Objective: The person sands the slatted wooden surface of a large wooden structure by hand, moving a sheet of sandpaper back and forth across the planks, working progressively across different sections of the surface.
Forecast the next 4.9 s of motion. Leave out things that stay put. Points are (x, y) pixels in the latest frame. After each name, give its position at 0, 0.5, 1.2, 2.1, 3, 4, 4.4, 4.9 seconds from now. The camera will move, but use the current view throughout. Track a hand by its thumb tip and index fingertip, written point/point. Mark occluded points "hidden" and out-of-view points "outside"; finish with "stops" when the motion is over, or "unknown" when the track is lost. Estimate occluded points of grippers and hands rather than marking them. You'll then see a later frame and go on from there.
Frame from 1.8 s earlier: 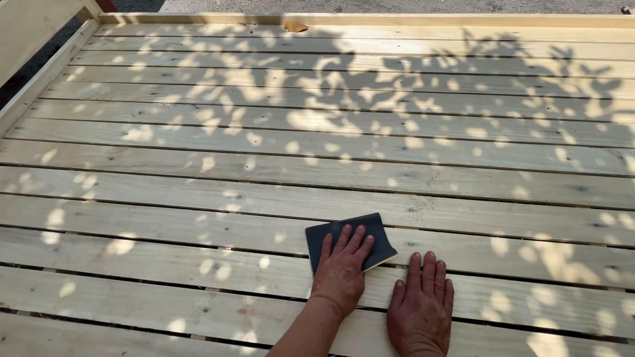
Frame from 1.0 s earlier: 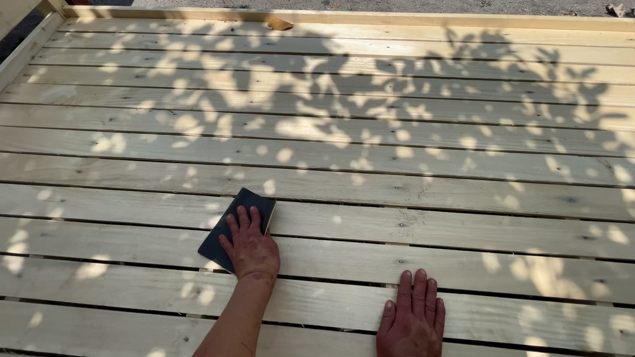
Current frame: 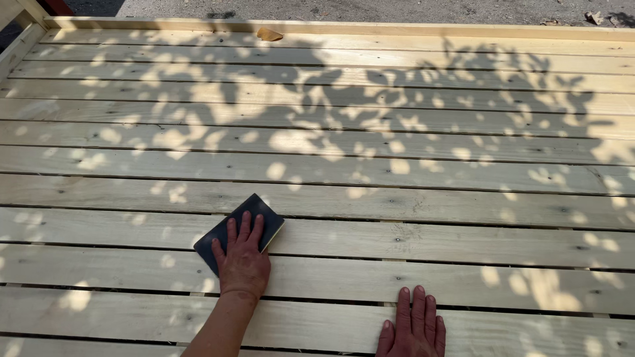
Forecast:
black sandpaper sheet: (239, 234) (387, 254) (291, 262) (305, 288) (230, 285) (425, 293) (325, 273) (296, 287)
left hand: (264, 247)/(259, 213) (401, 287)/(407, 252) (304, 281)/(315, 247) (325, 309)/(323, 268) (249, 299)/(254, 264) (438, 321)/(450, 285) (348, 290)/(343, 253) (328, 286)/(315, 256)
right hand: (389, 319)/(407, 290) (388, 320)/(409, 292) (388, 321)/(410, 292) (390, 314)/(410, 285) (435, 312)/(444, 282) (488, 313)/(501, 288) (479, 310)/(495, 284) (467, 305)/(484, 277)

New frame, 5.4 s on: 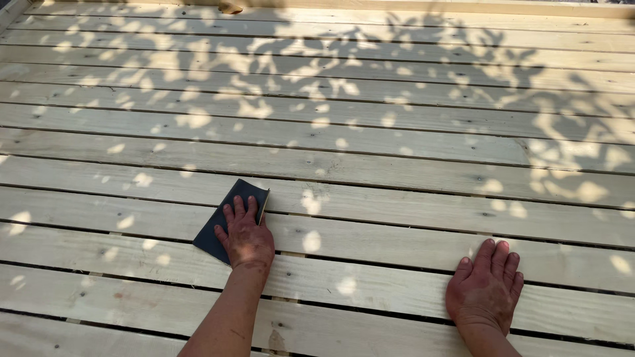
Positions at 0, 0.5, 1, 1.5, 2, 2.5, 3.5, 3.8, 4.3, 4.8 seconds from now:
black sandpaper sheet: (232, 221) (301, 211) (361, 210) (373, 215) (390, 222) (378, 233) (247, 240) (375, 275) (334, 292) (241, 283)
left hand: (266, 219)/(257, 196) (317, 224)/(324, 195) (367, 229)/(384, 203) (383, 237)/(394, 211) (400, 239)/(405, 211) (393, 254)/(395, 220) (277, 246)/(270, 216) (380, 303)/(397, 271) (340, 313)/(351, 276) (259, 297)/(262, 258)
right hand: (465, 259)/(491, 239) (459, 265)/(489, 247) (458, 268)/(488, 247) (459, 268)/(489, 249) (461, 268)/(491, 250) (458, 268)/(488, 249) (461, 262)/(488, 243) (464, 260)/(488, 240) (470, 255)/(486, 235) (398, 260)/(415, 236)

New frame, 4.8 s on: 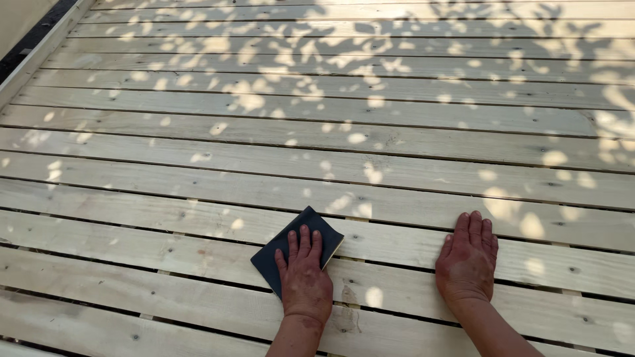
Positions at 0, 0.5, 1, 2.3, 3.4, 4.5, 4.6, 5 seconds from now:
black sandpaper sheet: (297, 252) (233, 242) (249, 239) (239, 227) (220, 224) (173, 234) (167, 233) (196, 239)
left hand: (314, 265)/(315, 229) (254, 252)/(249, 221) (266, 253)/(265, 218) (254, 237)/(257, 207) (242, 232)/(235, 203) (199, 232)/(195, 207) (196, 222)/(186, 205) (215, 249)/(217, 219)
right hand: (449, 234)/(466, 211) (380, 243)/(397, 217) (381, 242)/(398, 216) stops

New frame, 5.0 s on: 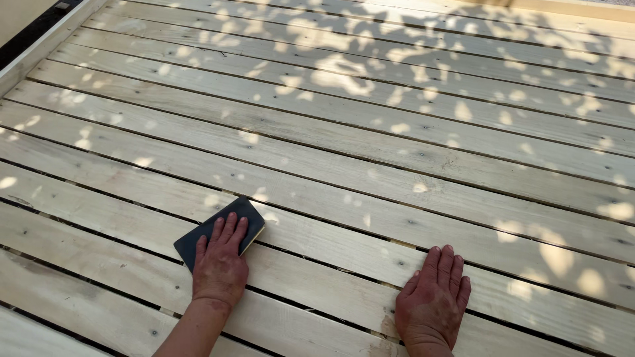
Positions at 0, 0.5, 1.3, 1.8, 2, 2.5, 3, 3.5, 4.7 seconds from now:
black sandpaper sheet: (219, 236) (209, 231) (217, 240) (211, 218) (268, 231) (202, 216) (217, 213) (245, 241) (283, 230)
left hand: (237, 250)/(243, 218) (225, 244)/(232, 211) (236, 255)/(236, 218) (230, 230)/(230, 198) (288, 248)/(286, 210) (234, 212)/(227, 193) (245, 220)/(246, 198) (255, 264)/(271, 229) (294, 250)/(304, 218)

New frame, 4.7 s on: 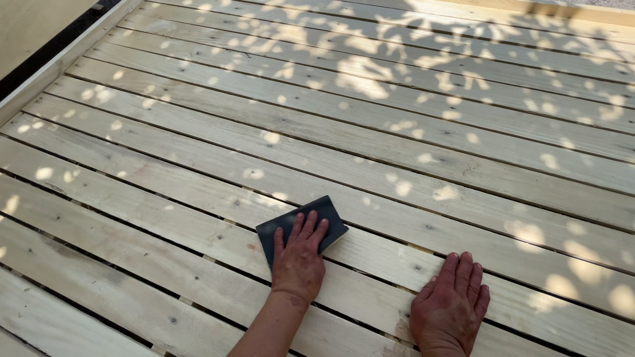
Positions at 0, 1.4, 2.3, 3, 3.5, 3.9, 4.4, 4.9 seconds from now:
black sandpaper sheet: (302, 232) (273, 234) (253, 229) (196, 201) (215, 194) (221, 213) (229, 205) (234, 206)
left hand: (312, 253)/(323, 222) (298, 250)/(294, 213) (255, 253)/(278, 226) (207, 218)/(223, 189) (226, 211)/(236, 183) (230, 231)/(243, 200) (238, 222)/(252, 193) (247, 224)/(257, 196)
right hand: (434, 279)/(459, 255) (443, 281)/(465, 257) (373, 272)/(413, 262) (361, 270)/(399, 256) (359, 269)/(398, 256) (358, 267)/(396, 253) (355, 265)/(393, 251) (353, 267)/(391, 252)

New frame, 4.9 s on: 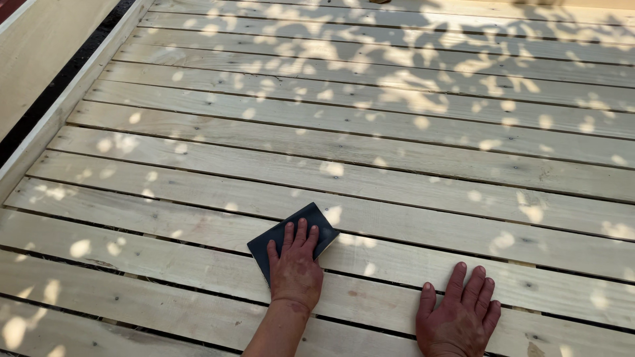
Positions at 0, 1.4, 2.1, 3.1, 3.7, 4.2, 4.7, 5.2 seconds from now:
black sandpaper sheet: (293, 243) (243, 238) (385, 271) (409, 270) (405, 273) (426, 259) (412, 265) (408, 268)
left hand: (312, 260)/(313, 228) (265, 254)/(265, 221) (370, 264)/(376, 258) (361, 296)/(325, 269) (355, 293)/(322, 267) stops
right hand: (428, 285)/(465, 265) (428, 285)/(466, 264) (449, 293)/(439, 280) (373, 282)/(374, 252) (376, 285)/(374, 258) (393, 270)/(390, 240) (379, 276)/(377, 246) (380, 287)/(373, 253)

